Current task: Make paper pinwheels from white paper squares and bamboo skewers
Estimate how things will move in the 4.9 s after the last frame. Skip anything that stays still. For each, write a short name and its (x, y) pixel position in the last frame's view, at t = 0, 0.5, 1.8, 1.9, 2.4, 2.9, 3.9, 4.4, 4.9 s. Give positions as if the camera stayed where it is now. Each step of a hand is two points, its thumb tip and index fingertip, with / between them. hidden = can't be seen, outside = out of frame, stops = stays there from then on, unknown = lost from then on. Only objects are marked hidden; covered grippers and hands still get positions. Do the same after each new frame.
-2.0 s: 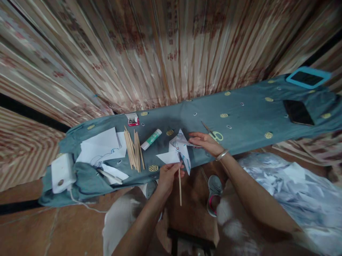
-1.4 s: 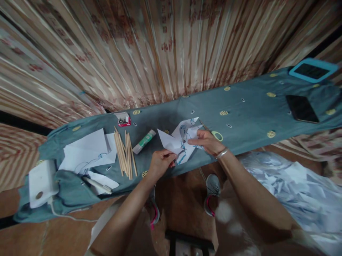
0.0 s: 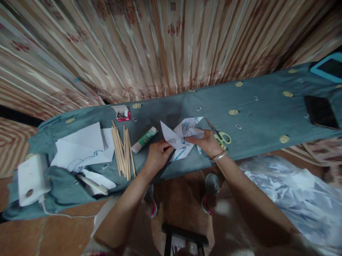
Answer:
white paper pinwheel with blue markings: (183, 139) (181, 141) (177, 138) (176, 137) (176, 137) (173, 137) (171, 137) (172, 140) (174, 142)
bamboo skewer: (160, 152) (156, 152) (150, 155) stops
left hand: (173, 147)/(178, 148) (169, 145)/(171, 147) (179, 143)/(174, 137) (178, 141)/(172, 136) (178, 139)/(173, 136) (175, 138)/(172, 135) (171, 136)/(167, 133) (177, 140)/(173, 135) (173, 141)/(173, 141)
right hand: (184, 139)/(186, 135) (183, 143)/(185, 137) (184, 138)/(185, 136) (192, 132)/(191, 127) (183, 139)/(182, 137) (181, 140)/(183, 140) (195, 144)/(196, 144) (188, 148)/(186, 145) (186, 149)/(184, 150)

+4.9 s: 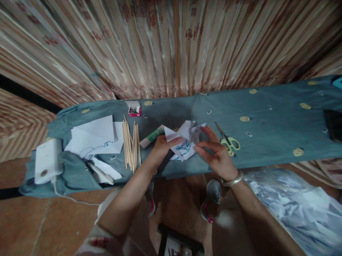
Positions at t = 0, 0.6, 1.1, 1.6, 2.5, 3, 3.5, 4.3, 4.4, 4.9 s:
white paper pinwheel with blue markings: (183, 140) (180, 133) (181, 134) (183, 136) (186, 136) (189, 140) (184, 137) (183, 136) (184, 137) (187, 139)
left hand: (183, 138)/(182, 140) (179, 137)/(177, 135) (182, 140)/(180, 138) (184, 142)/(181, 139) (182, 135)/(181, 139) (174, 136)/(182, 135) (188, 144)/(184, 139) (182, 138)/(178, 138) (182, 138)/(179, 139) (185, 141)/(182, 139)
right hand: (194, 148)/(192, 149) (188, 145)/(187, 146) (189, 141)/(189, 145) (190, 141)/(190, 145) unknown

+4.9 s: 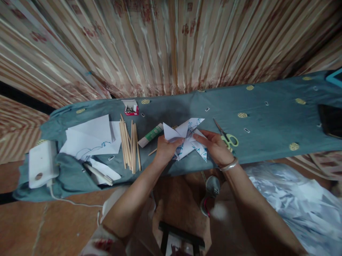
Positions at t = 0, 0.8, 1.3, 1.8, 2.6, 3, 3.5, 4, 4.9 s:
white paper pinwheel with blue markings: (186, 138) (186, 139) (185, 139) (185, 140) (186, 140) (187, 140) (187, 139) (198, 140) (190, 147)
left hand: (184, 139)/(181, 138) (185, 141)/(182, 139) (186, 141)/(183, 138) (188, 142)/(184, 138) (186, 142)/(183, 139) (186, 142)/(184, 139) (185, 142)/(184, 137) (166, 137)/(162, 119) (185, 148)/(183, 150)
right hand: (193, 136)/(190, 138) (188, 140)/(193, 146) (186, 140)/(193, 144) (186, 139)/(190, 144) (190, 141)/(191, 134) (188, 141)/(193, 130) (188, 142)/(192, 134) (199, 142)/(200, 133) (191, 151)/(192, 139)

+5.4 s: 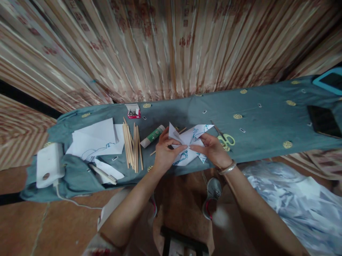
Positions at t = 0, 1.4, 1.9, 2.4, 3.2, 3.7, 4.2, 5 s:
white paper pinwheel with blue markings: (189, 145) (189, 145) (190, 141) (188, 143) (187, 143) (187, 144) (186, 143) (170, 134)
left hand: (186, 146)/(181, 148) (186, 145)/(182, 148) (187, 144)/(169, 124) (189, 145)/(185, 145) (189, 146)/(185, 145) (189, 147)/(185, 144) (189, 145)/(185, 144) (172, 135)/(169, 133)
right hand: (189, 147)/(190, 138) (188, 147)/(190, 139) (190, 141)/(191, 133) (188, 143)/(189, 135) (189, 143)/(189, 135) (188, 143)/(190, 137) (188, 142)/(190, 136) (201, 144)/(198, 143)

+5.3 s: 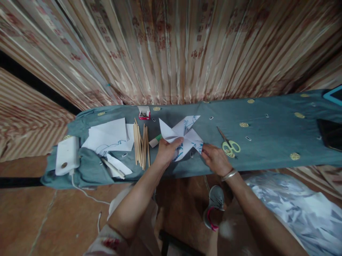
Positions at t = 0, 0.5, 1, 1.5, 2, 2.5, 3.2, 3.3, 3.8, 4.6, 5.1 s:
white paper pinwheel with blue markings: (182, 137) (191, 140) (196, 142) (195, 144) (195, 145) (195, 146) (195, 145) (195, 146) (195, 145) (197, 147) (197, 147)
left hand: (184, 138)/(182, 139) (193, 142)/(192, 142) (199, 145)/(197, 144) (199, 147)/(196, 148) (201, 148)/(196, 149) stops
right hand: (204, 151)/(200, 153) (206, 146)/(205, 146) (201, 147)/(201, 147) (202, 148)/(202, 147) (203, 149)/(202, 148) (203, 149)/(203, 149) (203, 149)/(202, 149) stops

